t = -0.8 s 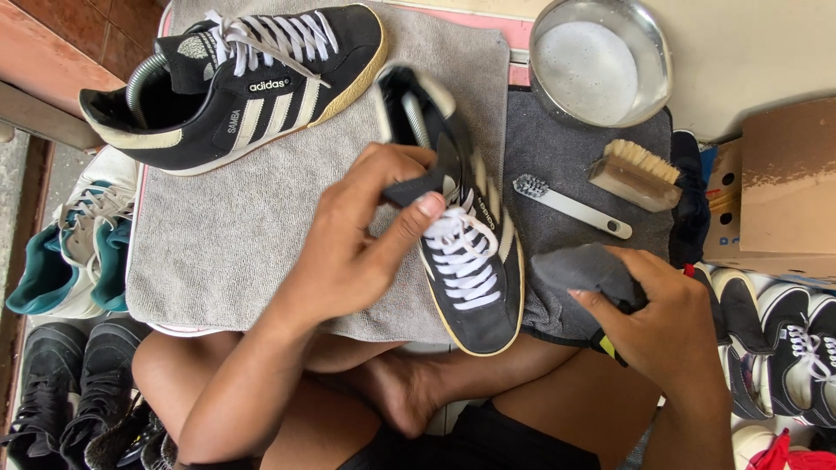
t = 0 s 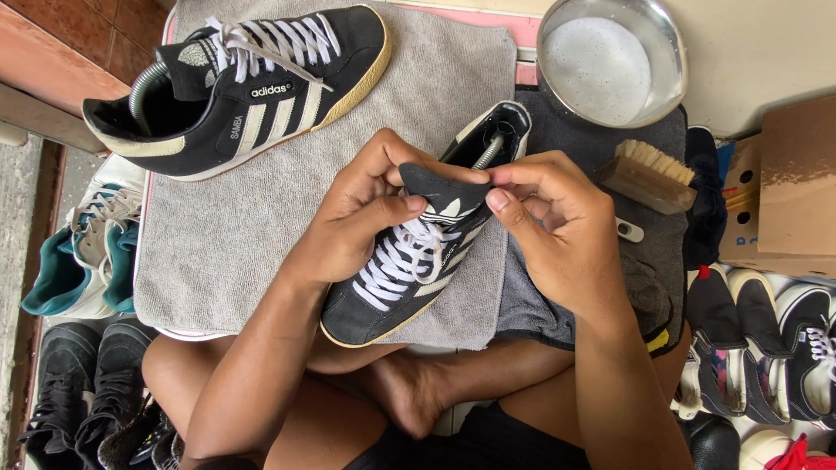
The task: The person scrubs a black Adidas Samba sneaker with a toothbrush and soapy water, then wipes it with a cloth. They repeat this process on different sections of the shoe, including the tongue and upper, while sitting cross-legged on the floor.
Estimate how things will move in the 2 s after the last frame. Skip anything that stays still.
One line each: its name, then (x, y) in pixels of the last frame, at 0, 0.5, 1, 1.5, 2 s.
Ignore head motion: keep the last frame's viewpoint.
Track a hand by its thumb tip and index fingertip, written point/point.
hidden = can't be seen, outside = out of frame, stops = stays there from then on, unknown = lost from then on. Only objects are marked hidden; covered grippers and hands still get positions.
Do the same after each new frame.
black Adidas Samba sneaker with white laces: (425, 232) (423, 230) (432, 231) (451, 235) (457, 228)
left hand: (427, 197)/(416, 190) (419, 213)/(418, 188) (458, 216)/(419, 167) (478, 234)/(511, 166) (472, 191)/(502, 182)
right hand: (495, 195)/(495, 179) (508, 204)/(515, 195) (505, 188)/(513, 182) (528, 190)/(535, 179) (570, 188)/(567, 169)

